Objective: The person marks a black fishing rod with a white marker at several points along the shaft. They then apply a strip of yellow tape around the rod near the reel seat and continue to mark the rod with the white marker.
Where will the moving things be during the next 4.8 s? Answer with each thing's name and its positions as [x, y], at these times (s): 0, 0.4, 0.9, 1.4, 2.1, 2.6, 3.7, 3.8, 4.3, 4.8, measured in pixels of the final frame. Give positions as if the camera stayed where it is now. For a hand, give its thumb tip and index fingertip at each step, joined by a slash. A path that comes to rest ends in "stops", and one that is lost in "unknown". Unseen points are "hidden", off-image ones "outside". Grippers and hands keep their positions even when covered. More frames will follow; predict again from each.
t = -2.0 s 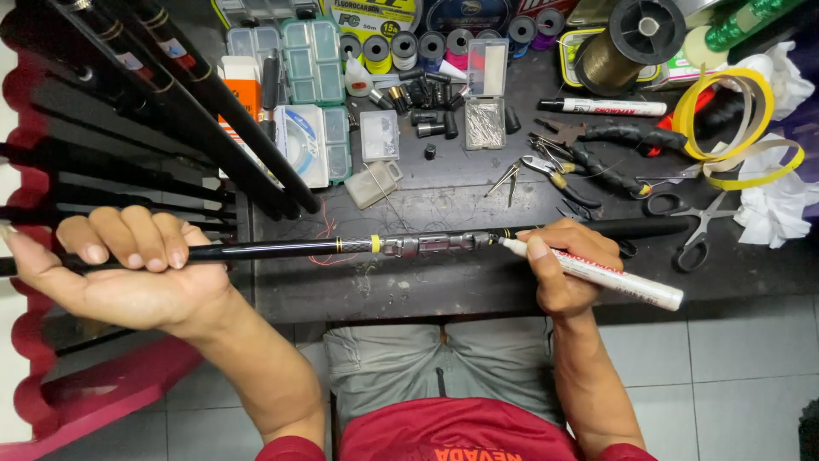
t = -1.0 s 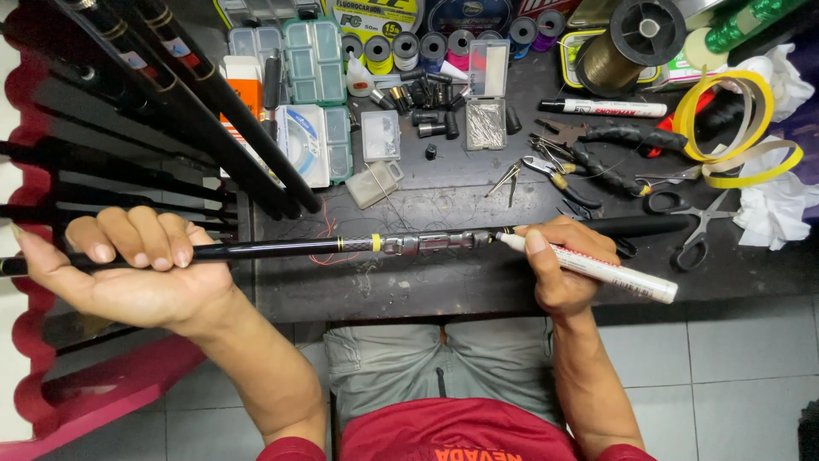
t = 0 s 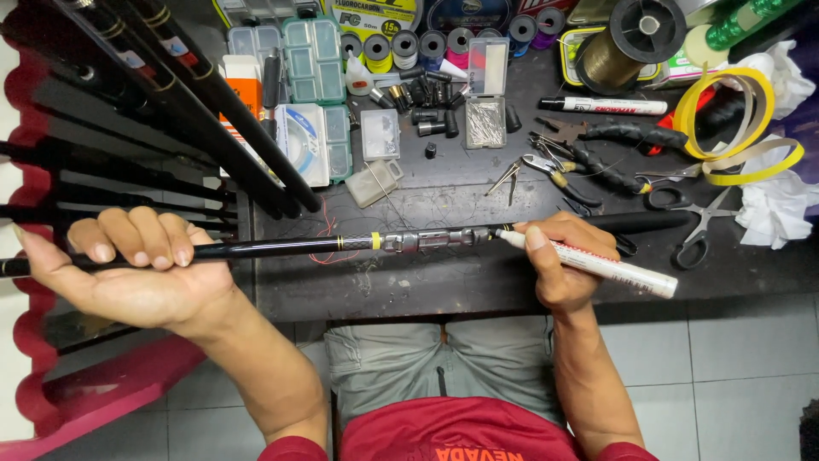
black fishing rod with silver reel seat and yellow tape: [333, 243] [333, 244] [332, 244] [332, 244] [332, 244] [331, 247] [331, 257] [329, 256] [331, 246] [410, 237]
white marker with red lettering: [587, 261] [587, 262] [587, 262] [587, 262] [587, 260] [593, 258] [606, 236] [617, 235] [655, 234] [689, 251]
left hand: [24, 251]/[112, 258] [28, 247]/[114, 258] [30, 246]/[113, 257] [33, 245]/[113, 257] [36, 244]/[114, 255] [25, 256]/[103, 263] outside/[61, 279] outside/[54, 266] outside/[40, 239] [288, 287]/[295, 311]
right hand: [532, 228]/[519, 233] [531, 230]/[520, 234] [531, 231]/[519, 238] [531, 231]/[523, 240] [532, 227]/[521, 234] [536, 233]/[524, 240] [579, 229]/[582, 204] [580, 229]/[594, 203] [598, 220]/[632, 198] [639, 238]/[668, 220]

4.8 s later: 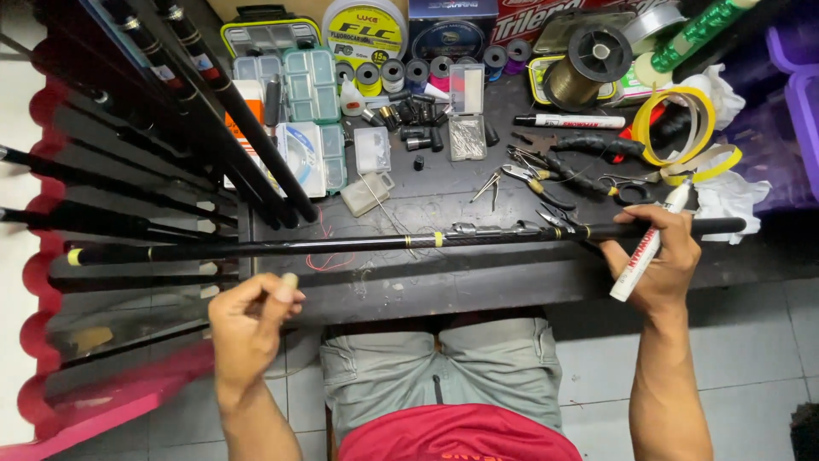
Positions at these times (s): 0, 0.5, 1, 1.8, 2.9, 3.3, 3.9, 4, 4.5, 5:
black fishing rod with silver reel seat and yellow tape: [402, 241] [414, 254] [420, 256] [427, 245] stops
white marker with red lettering: [653, 239] [663, 246] [650, 249] [558, 281] [553, 270] stops
left hand: [290, 280]/[296, 305] [372, 268]/[340, 247] [365, 257]/[354, 250] [380, 255]/[364, 245] stops
right hand: [609, 232]/[632, 212] [619, 238]/[643, 219] [605, 242]/[631, 219] [501, 264]/[505, 250] [497, 241]/[496, 251] stops

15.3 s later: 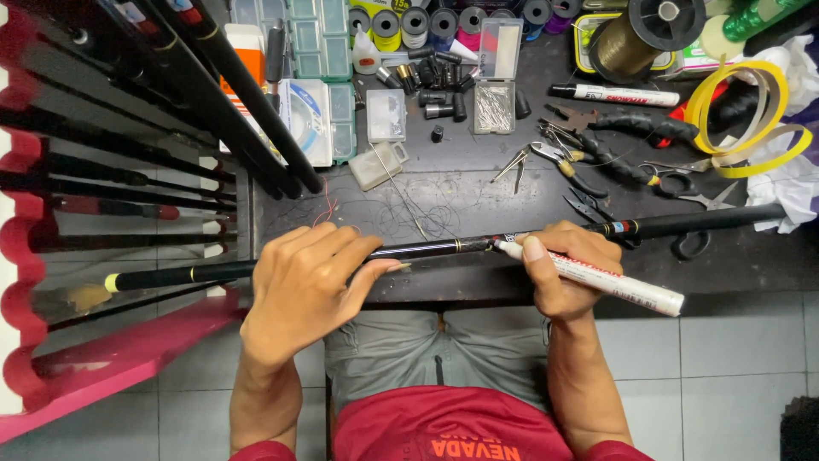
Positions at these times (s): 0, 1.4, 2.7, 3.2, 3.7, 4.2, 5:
white marker with red lettering: [589, 274] [592, 280] [587, 283] stops
right hand: [532, 238]/[522, 244] [535, 243]/[527, 248] [528, 246]/[519, 254] [534, 253]/[526, 260] [527, 251]/[517, 259] [523, 253]/[519, 268] [528, 250]/[526, 267]

